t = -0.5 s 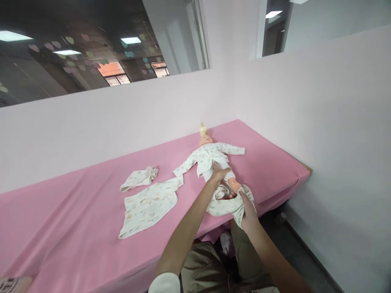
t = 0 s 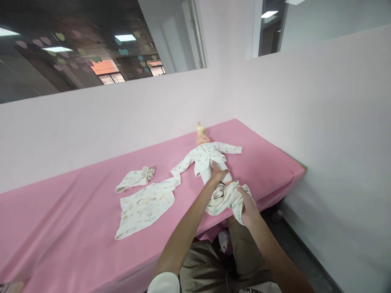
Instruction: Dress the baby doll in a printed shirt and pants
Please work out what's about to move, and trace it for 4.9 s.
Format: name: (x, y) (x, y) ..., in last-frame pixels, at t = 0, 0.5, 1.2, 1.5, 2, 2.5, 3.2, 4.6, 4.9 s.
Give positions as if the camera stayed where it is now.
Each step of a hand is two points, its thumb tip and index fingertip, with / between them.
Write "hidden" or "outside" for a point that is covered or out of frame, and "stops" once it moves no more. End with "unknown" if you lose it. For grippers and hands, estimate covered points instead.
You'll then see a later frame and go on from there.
white printed baby pants: (229, 199) (229, 193) (229, 188) (230, 188) (228, 187) (226, 186) (222, 189) (222, 184) (222, 184)
left hand: (230, 169)/(215, 159) (235, 197)/(234, 191) (224, 181)/(227, 184) (224, 183)/(228, 181) (230, 191)/(228, 172) (224, 200)/(223, 184) (209, 192)/(209, 193) (213, 179)/(210, 178) (214, 184)/(210, 176)
right hand: (235, 185)/(235, 185) (235, 175)/(229, 180) (229, 198)/(231, 187) (239, 194)/(234, 190) (237, 191)/(234, 182) (239, 179)/(238, 177) (226, 174)/(226, 175) (224, 176)/(224, 176) (221, 171)/(221, 169)

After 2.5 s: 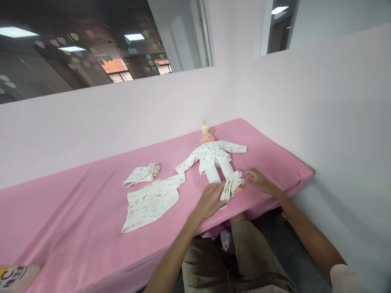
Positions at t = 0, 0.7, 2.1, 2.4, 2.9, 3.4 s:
white printed baby pants: (230, 186) (226, 189) (226, 184) (226, 183) (223, 174) (223, 178)
left hand: (228, 200)/(227, 183) (213, 191)/(212, 191) (217, 178)/(214, 176) (218, 183)/(214, 175) (205, 166)/(203, 167) (205, 181)/(207, 175)
right hand: (244, 179)/(242, 177) (230, 173)/(230, 174) (228, 175)/(228, 176) (225, 170)/(225, 168) (225, 156)/(226, 157) (234, 169)/(230, 169)

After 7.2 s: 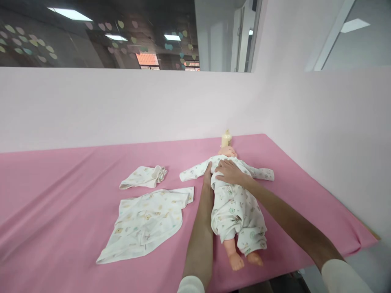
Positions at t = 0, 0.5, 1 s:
right hand: (217, 177)/(216, 173) (217, 171)/(214, 174) (219, 180)/(221, 181)

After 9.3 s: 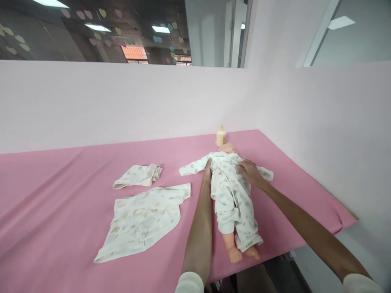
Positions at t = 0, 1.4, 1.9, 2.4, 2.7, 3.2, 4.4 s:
white printed baby pants: (234, 203) (236, 200) (245, 209) (242, 215) (241, 223) stops
left hand: (211, 158)/(219, 157) (213, 164)/(217, 164) (225, 237)/(228, 225) (215, 246)/(215, 229) (214, 258)/(220, 235) (211, 164)/(211, 160) (208, 184)/(209, 184)
right hand: (239, 166)/(237, 168) (237, 222)/(232, 223) (234, 239)/(229, 246) (237, 252)/(232, 257) (248, 188)/(245, 187) (248, 157)/(247, 160) (253, 181)/(250, 182)

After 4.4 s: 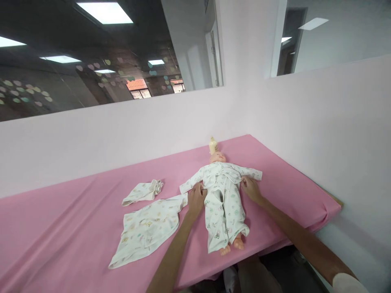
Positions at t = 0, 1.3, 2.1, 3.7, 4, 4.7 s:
left hand: (202, 191)/(203, 190) (214, 195)/(217, 198) (200, 196)/(203, 195) (219, 187)/(220, 178) stops
right hand: (243, 182)/(241, 184) (223, 193)/(224, 199) (225, 192)/(225, 197) unknown

